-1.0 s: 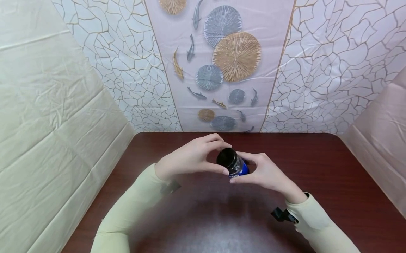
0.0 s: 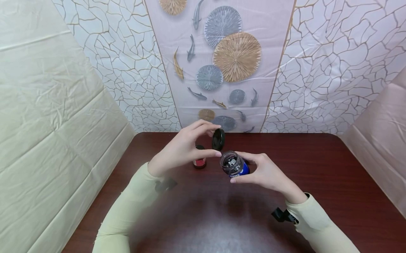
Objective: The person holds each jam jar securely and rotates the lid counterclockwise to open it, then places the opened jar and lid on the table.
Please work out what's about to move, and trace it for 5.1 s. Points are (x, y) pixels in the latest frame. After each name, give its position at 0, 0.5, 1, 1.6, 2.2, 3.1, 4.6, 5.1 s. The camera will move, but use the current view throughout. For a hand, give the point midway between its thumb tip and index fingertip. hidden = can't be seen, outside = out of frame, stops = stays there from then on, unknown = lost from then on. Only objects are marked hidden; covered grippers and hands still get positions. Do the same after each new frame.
glass jam jar with blue label: (235, 165) (235, 165) (243, 162) (262, 152) (281, 142) (295, 142) (300, 151) (301, 153)
right hand: (234, 166) (234, 165) (241, 162) (260, 151) (279, 140) (294, 139) (301, 148) (300, 151)

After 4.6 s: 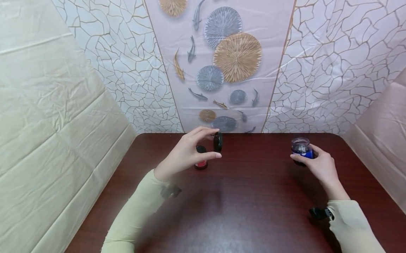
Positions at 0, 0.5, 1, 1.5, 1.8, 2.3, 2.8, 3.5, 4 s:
glass jam jar with blue label: (302, 151) (302, 154) (303, 155) (303, 159) (303, 161) (304, 163) (304, 164) (306, 164) (308, 165)
right hand: (302, 148) (302, 151) (304, 153) (304, 156) (304, 157) (305, 159) (305, 160) (308, 161) (310, 162)

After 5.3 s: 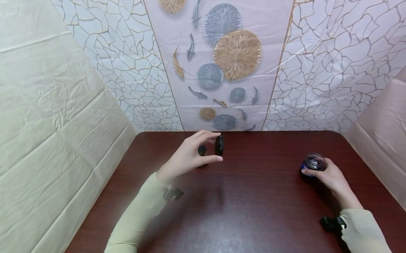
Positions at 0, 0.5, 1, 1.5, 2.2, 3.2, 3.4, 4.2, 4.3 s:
black jar lid with white inside: (219, 145) (220, 146) (217, 144) (213, 143) (206, 141) (194, 136) (191, 136) (179, 132) (178, 132)
left hand: (225, 148) (226, 148) (223, 146) (219, 145) (212, 142) (200, 137) (197, 137) (185, 133) (184, 131)

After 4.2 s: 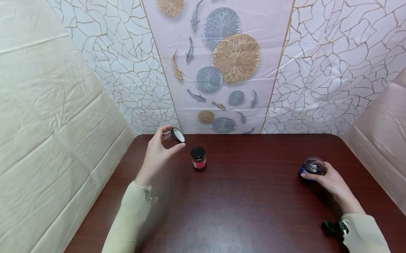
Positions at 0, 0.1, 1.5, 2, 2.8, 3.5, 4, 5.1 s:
black jar lid with white inside: (178, 135) (177, 135) (162, 135) (158, 139) (155, 141) (156, 143) (154, 144) (151, 148)
left hand: (184, 135) (183, 134) (169, 135) (164, 138) (161, 140) (161, 141) (160, 142) (156, 147)

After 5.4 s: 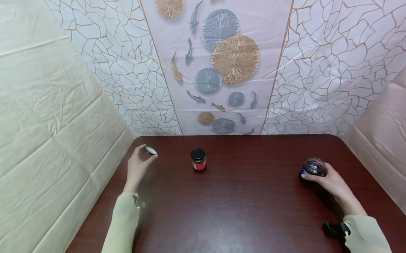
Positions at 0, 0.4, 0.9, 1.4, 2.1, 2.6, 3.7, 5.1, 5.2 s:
black jar lid with white inside: (150, 150) (150, 152) (150, 153) (150, 154) (151, 157) (151, 159) (152, 163) (149, 165) (149, 165)
left hand: (156, 149) (156, 151) (155, 151) (155, 153) (155, 156) (155, 158) (157, 162) (154, 167) (154, 167)

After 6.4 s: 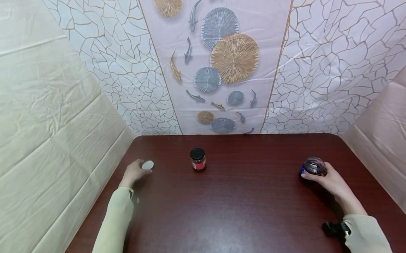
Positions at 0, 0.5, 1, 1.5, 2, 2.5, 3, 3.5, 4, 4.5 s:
left hand: (153, 166) (152, 165) (151, 160) (151, 157) (149, 151) (154, 149) (163, 148) (167, 149) (170, 151) (171, 151)
right hand: (312, 168) (312, 168) (312, 168) (313, 163) (318, 157) (323, 152) (319, 146) (305, 140) (283, 139) (263, 142)

